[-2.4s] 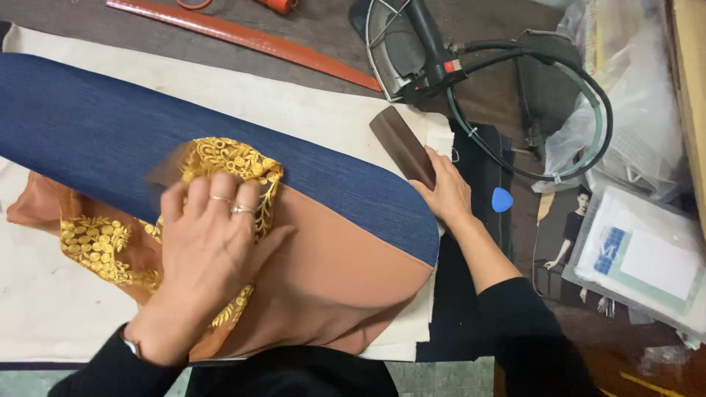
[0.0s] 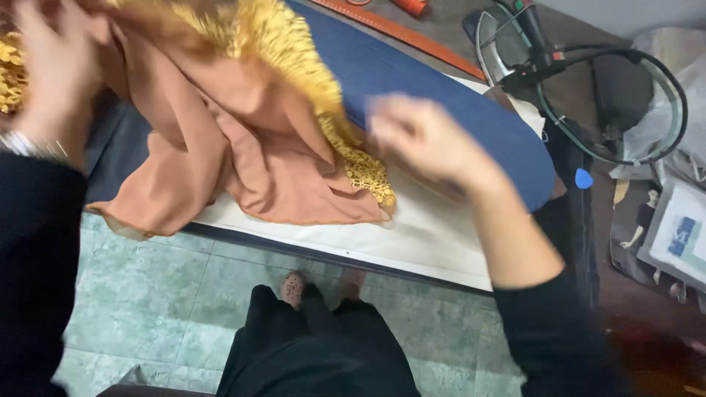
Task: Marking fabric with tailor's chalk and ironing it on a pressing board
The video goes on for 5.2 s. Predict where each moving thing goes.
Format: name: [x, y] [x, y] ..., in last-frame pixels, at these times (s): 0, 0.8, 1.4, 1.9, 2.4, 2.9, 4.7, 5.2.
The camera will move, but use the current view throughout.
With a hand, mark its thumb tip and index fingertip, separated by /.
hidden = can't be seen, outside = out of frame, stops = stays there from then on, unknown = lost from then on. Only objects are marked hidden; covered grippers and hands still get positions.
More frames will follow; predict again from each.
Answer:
peach fabric piece with gold lace: hidden [215, 140] [251, 115] [286, 91] [371, 126] [356, 145] [370, 170] [383, 135]
right hand: [375, 130]/[374, 119] [361, 189]/[361, 197] [258, 197]/[293, 145] [277, 176]/[285, 168] [565, 113]/[565, 106] [549, 171]/[545, 154] [575, 201]/[575, 200] [539, 174]/[538, 183]

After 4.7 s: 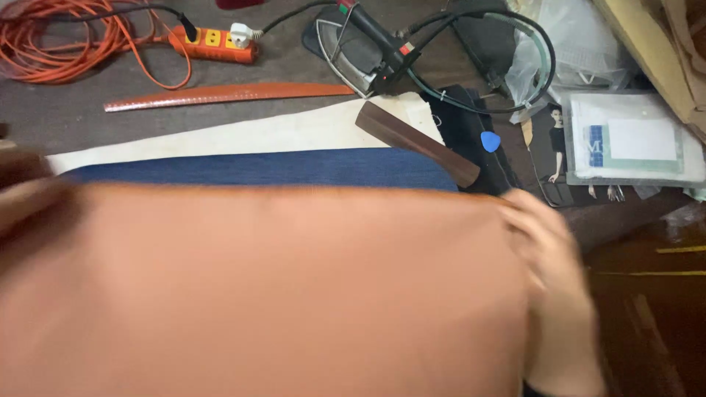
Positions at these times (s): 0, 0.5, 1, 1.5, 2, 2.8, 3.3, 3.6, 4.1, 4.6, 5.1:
peach fabric piece with gold lace: [276, 292] [268, 250] [262, 247] [291, 263] [291, 247] [335, 187] [355, 243] [319, 240] [282, 232] [307, 230] [335, 204]
right hand: [486, 217]/[485, 216] [443, 190]/[447, 198] [458, 192]/[456, 190] [449, 190]/[451, 194] [442, 199]/[432, 187] [550, 112]/[549, 119] [540, 181]/[539, 202] [439, 169]/[452, 185] [435, 171]/[447, 183] [439, 173]/[451, 178] [499, 134]/[504, 136]

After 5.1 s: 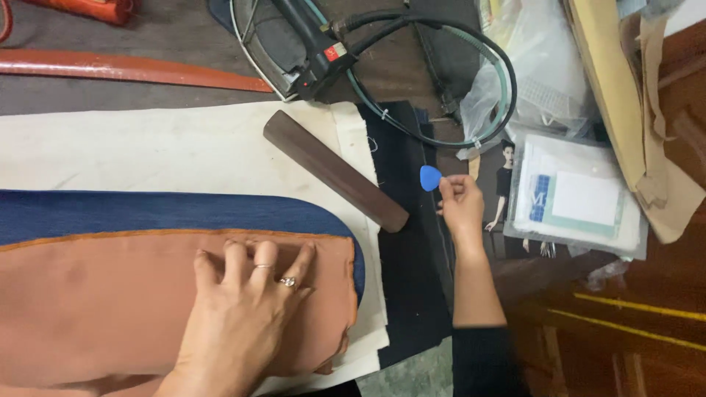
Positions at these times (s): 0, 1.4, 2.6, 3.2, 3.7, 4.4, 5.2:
peach fabric piece with gold lace: [160, 303] [89, 359] outside outside [28, 395] [47, 382] [58, 372]
blue tailor's chalk: [430, 178] [293, 212] [100, 261] [95, 270] [150, 259] [133, 266] [179, 260]
left hand: [300, 295]/[308, 245] [262, 297]/[263, 255] [56, 302]/[49, 272] [53, 293]/[48, 274] [66, 274]/[54, 269] [116, 263]/[64, 261] [131, 255]/[65, 266]
right hand: [439, 181]/[445, 183] [314, 195]/[313, 185] [119, 257]/[134, 250] [117, 265]/[128, 260] [170, 253]/[186, 252] [154, 261]/[167, 260] [198, 256]/[215, 257]

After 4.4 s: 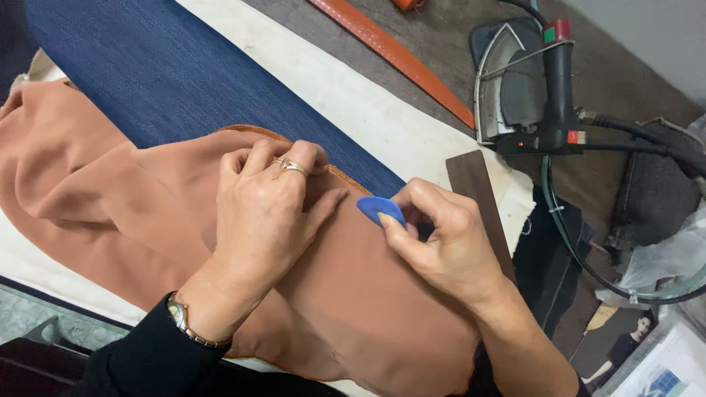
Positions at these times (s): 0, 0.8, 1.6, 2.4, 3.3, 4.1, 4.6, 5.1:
peach fabric piece with gold lace: [248, 248] [263, 247] [280, 245] [279, 245] [292, 243] [305, 240] [305, 240] [309, 245]
blue tailor's chalk: [381, 212] [408, 230] [457, 252] [435, 256] [450, 267] [478, 286] [476, 292] [500, 304]
left hand: [339, 192]/[316, 168] [356, 195]/[317, 173] [384, 211]/[335, 171] [391, 219]/[353, 176] [408, 238]/[364, 179] [427, 255]/[360, 192] [421, 257]/[362, 189] [418, 256]/[360, 192]
right hand: [384, 215]/[396, 223] [411, 235]/[425, 245] [457, 256]/[471, 267] [436, 259]/[452, 274] [454, 270]/[460, 278] [481, 289]/[485, 297] [480, 295]/[493, 311] [501, 307]/[507, 317]

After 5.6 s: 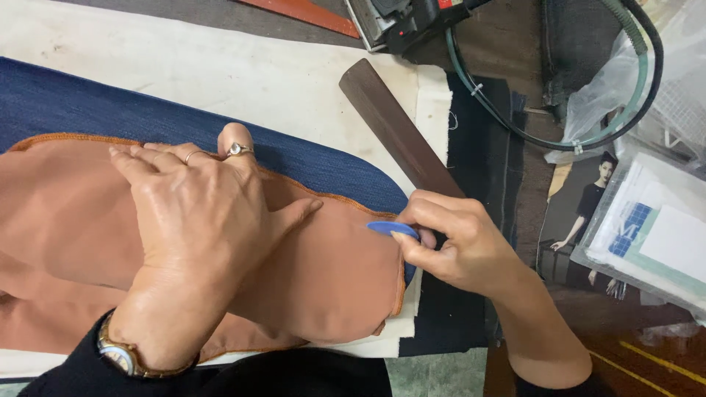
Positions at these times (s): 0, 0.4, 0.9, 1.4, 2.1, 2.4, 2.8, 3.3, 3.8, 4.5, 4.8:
peach fabric piece with gold lace: [182, 248] [185, 246] [187, 246] [162, 268] [95, 295] [42, 321] [41, 339] [119, 313] [46, 346] [104, 265] [93, 379]
blue tailor's chalk: [394, 229] [431, 234] [411, 235] [420, 200] [226, 160] [235, 197] [437, 247] [527, 250] [549, 308] [436, 246] [527, 352]
left hand: [321, 207]/[214, 167] [316, 208]/[211, 169] [316, 209]/[210, 168] [173, 167]/[173, 156] [155, 166]/[137, 143] [120, 200]/[126, 179] [18, 329]/outside outside outside outside outside
right hand: [397, 232]/[407, 240] [430, 236]/[438, 245] [410, 238]/[419, 246] [422, 208]/[424, 201] [227, 166]/[236, 163] [235, 202]/[242, 195] [441, 264]/[446, 236] [530, 262]/[535, 242] [552, 319]/[556, 278] [439, 249]/[440, 244] [517, 328]/[510, 321]

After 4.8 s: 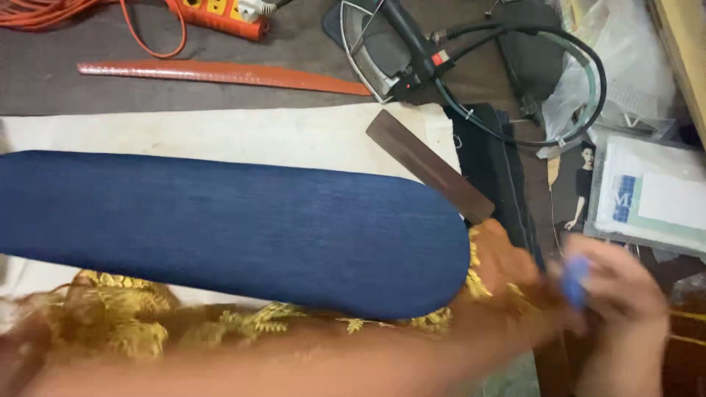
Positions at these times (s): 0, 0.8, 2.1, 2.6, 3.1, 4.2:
peach fabric piece with gold lace: [276, 353] [274, 267] [213, 275] [214, 268] [214, 266] [221, 254]
blue tailor's chalk: [575, 282] [496, 178] [227, 169] [271, 163] [259, 174] [296, 179]
left hand: [149, 229]/[110, 259] [191, 178]/[195, 173] [182, 214]/[194, 180] [189, 213]/[197, 181] [202, 210]/[208, 175] [247, 222]/[254, 173]
right hand: [562, 265]/[555, 266] [495, 182]/[501, 183] [232, 171]/[234, 168] [278, 170]/[280, 166] [270, 177]/[276, 177] [303, 180]/[313, 182]

